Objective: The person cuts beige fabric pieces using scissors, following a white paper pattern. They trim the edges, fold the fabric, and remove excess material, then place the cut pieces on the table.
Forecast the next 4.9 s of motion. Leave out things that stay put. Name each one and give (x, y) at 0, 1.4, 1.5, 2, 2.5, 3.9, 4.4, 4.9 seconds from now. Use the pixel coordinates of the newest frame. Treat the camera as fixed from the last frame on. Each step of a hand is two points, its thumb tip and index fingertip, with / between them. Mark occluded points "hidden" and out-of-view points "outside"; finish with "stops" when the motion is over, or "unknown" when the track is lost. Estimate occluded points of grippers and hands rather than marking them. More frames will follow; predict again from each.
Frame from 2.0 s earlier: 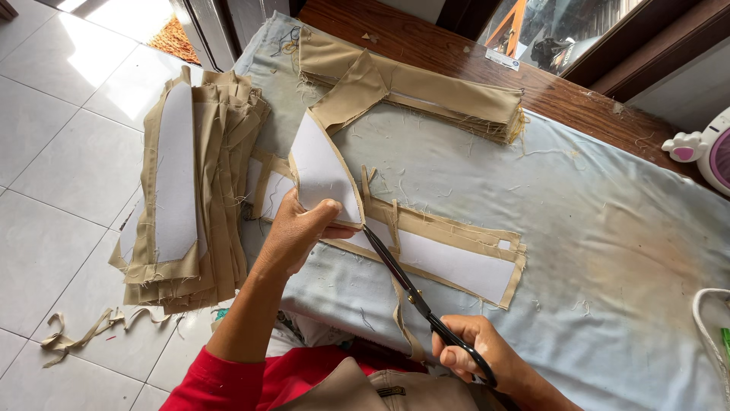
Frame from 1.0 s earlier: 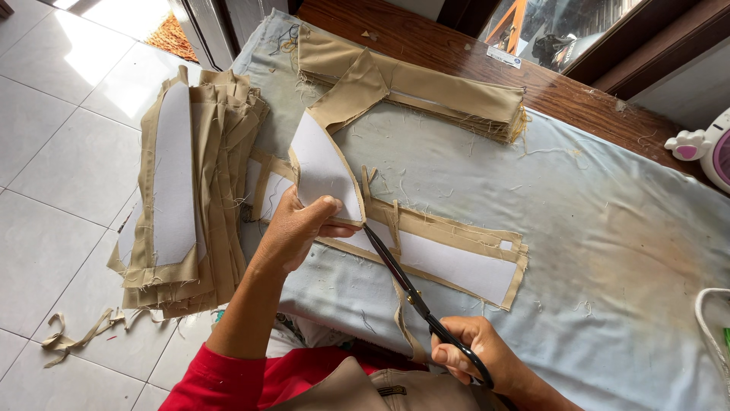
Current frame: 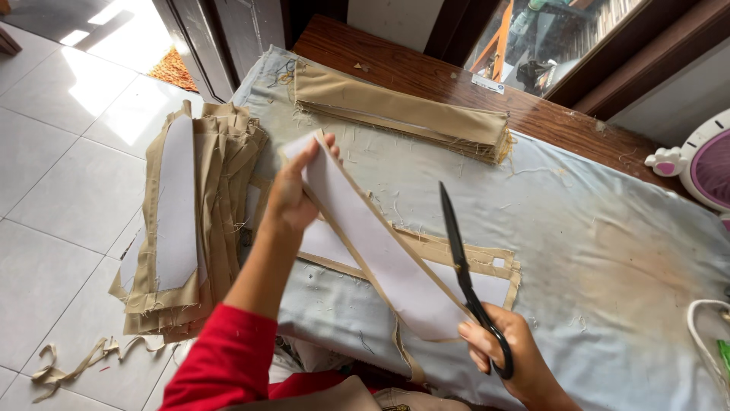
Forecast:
black tailor scissors: (464, 277) (425, 222) (422, 258) (416, 296) (415, 296) (420, 299) (523, 221) (563, 219)
beige collar piece with white lining: (371, 245) (304, 186) (287, 182) (290, 181) (291, 182) (296, 182) (295, 185) (306, 194)
left hand: (315, 144)/(331, 138) (362, 210)/(369, 190) (346, 199)/(350, 176) (356, 200)/(353, 171) (358, 200)/(357, 172) (360, 204)/(362, 177) (356, 210)/(353, 182) (371, 233)/(361, 200)
right hand: (459, 326)/(483, 340) (423, 261)/(408, 267) (426, 304)/(415, 303) (419, 344)/(429, 351) (422, 343)/(431, 352) (424, 344)/(432, 355) (509, 253)/(516, 259) (548, 236)/(554, 218)

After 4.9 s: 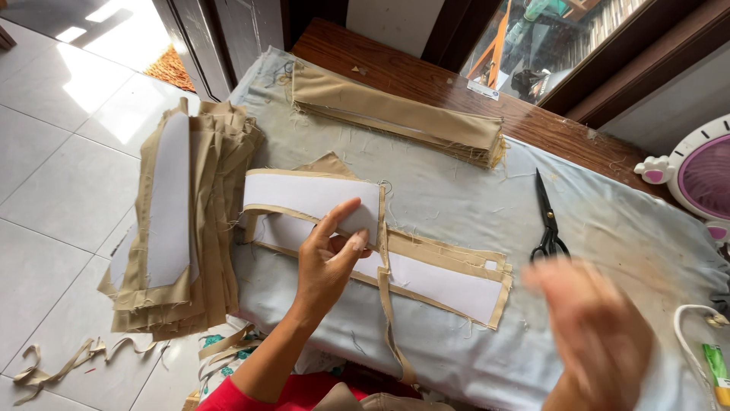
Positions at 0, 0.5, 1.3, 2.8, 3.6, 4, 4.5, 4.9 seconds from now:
beige collar piece with white lining: (299, 194) (307, 207) (322, 226) (349, 245) (346, 244) (358, 261) (358, 266) (361, 269)
left hand: (363, 234)/(354, 201) (350, 243)/(351, 222) (258, 157)/(309, 192) (347, 187)/(326, 174) (310, 187)/(300, 175) (336, 200)/(356, 204) (345, 201)/(345, 199) (353, 207)/(344, 192)
right hand: (538, 240)/(544, 222) (516, 246)/(526, 230) (366, 222)/(361, 219) (354, 210)/(343, 207) (353, 205)/(352, 208) (352, 214)/(353, 219) (353, 217)/(354, 222) (356, 213)/(359, 220)

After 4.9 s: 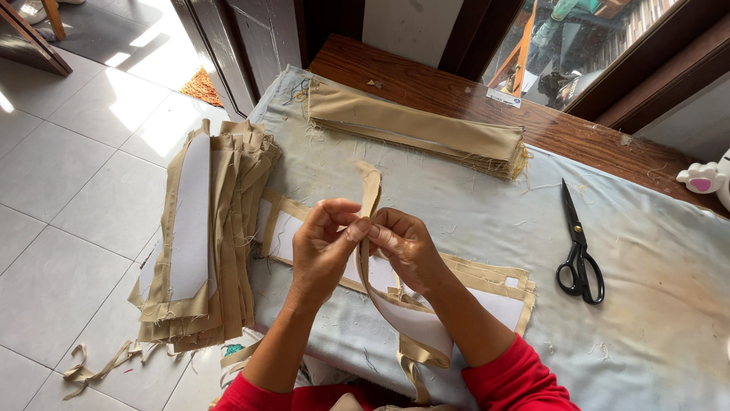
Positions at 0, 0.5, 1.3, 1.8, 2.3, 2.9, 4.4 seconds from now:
beige collar piece with white lining: (371, 283) (383, 297) (373, 286) (373, 301) (376, 298) (391, 299) (408, 336)
left hand: (362, 222)/(354, 207) (353, 227)/(353, 242) (356, 213)/(363, 206) (374, 230)/(370, 232) (377, 236)/(369, 236) (382, 256)/(378, 245) (342, 248)/(336, 248)
right hand: (366, 226)/(370, 234) (354, 242)/(367, 252) (365, 244)/(365, 247) (379, 232)/(370, 228) (390, 231)/(393, 218) (383, 231)/(363, 224) (352, 268)/(355, 273)

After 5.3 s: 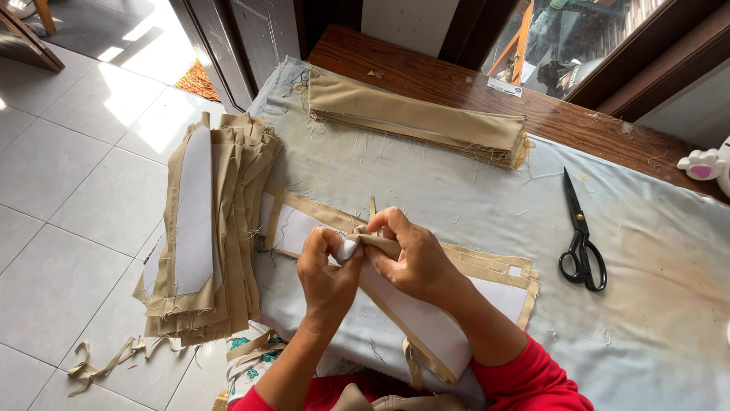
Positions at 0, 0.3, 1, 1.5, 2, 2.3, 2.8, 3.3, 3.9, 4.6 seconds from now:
beige collar piece with white lining: (405, 306) (410, 305) (424, 295) (426, 295) (406, 285) (407, 287) (352, 244) (319, 217) (325, 216) (371, 188)
left hand: (358, 243)/(341, 257) (375, 266)/(356, 261) (376, 241)/(375, 253) (397, 248)/(391, 260) (366, 217)/(350, 188) (374, 213)/(373, 203) (270, 188)/(277, 172) (221, 153)/(237, 140) (183, 121)/(201, 101) (316, 185)/(338, 192)
right hand: (373, 255)/(372, 233) (387, 253)/(375, 245) (387, 227)/(388, 207) (397, 217)/(415, 220) (386, 227)/(393, 222) (397, 221)/(398, 216) (379, 271)/(380, 260) (425, 291)/(394, 255) (437, 278)/(438, 279) (422, 242)/(417, 209)

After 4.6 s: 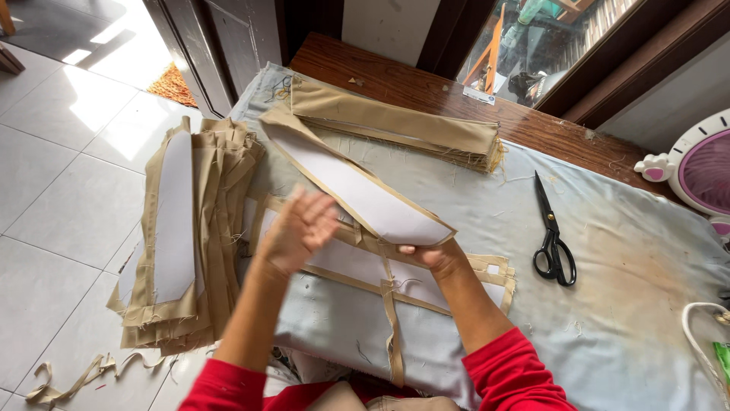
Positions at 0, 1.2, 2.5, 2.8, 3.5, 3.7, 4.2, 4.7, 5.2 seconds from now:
beige collar piece with white lining: (354, 188) (350, 187) (342, 197) (336, 200) (334, 184) (325, 191) (354, 200) (356, 180) (349, 202)
left hand: (299, 185)/(321, 192) (406, 218)/(400, 198) (418, 238)/(407, 221) (404, 261)/(402, 245) (374, 263)/(368, 267) (370, 266)/(365, 265) (416, 265)/(417, 243) (432, 234)/(425, 211) (430, 225)/(432, 209)
right hand: (404, 241)/(399, 209) (423, 226)/(425, 227) (425, 236)/(425, 236) (404, 239)/(393, 241) (380, 248)/(371, 252) (367, 276)/(371, 276) (411, 270)/(415, 273) (446, 238)/(442, 231) (444, 226)/(449, 226)

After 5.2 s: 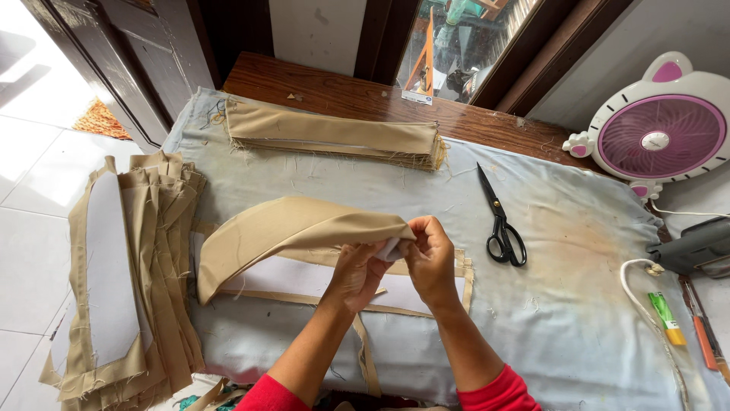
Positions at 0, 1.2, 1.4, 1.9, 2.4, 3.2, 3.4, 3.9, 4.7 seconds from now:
beige collar piece with white lining: (302, 226) (274, 256) (269, 259) (286, 244) (354, 226) (383, 257) (363, 242) (374, 284) (343, 283)
left hand: (386, 236)/(386, 219) (384, 245)/(376, 217) (384, 242)/(378, 220) (372, 233)/(372, 229) (233, 205)/(237, 208) (273, 218)/(268, 212) (242, 189)/(237, 190) (268, 237)/(277, 236) (292, 281)/(268, 229)
right hand: (400, 234)/(405, 234) (377, 241)/(374, 241) (370, 255)/(365, 257) (381, 237)/(379, 229) (465, 241)/(471, 238) (485, 269)/(490, 267) (481, 278)/(488, 278) (472, 288)/(488, 256) (297, 222)/(298, 230)

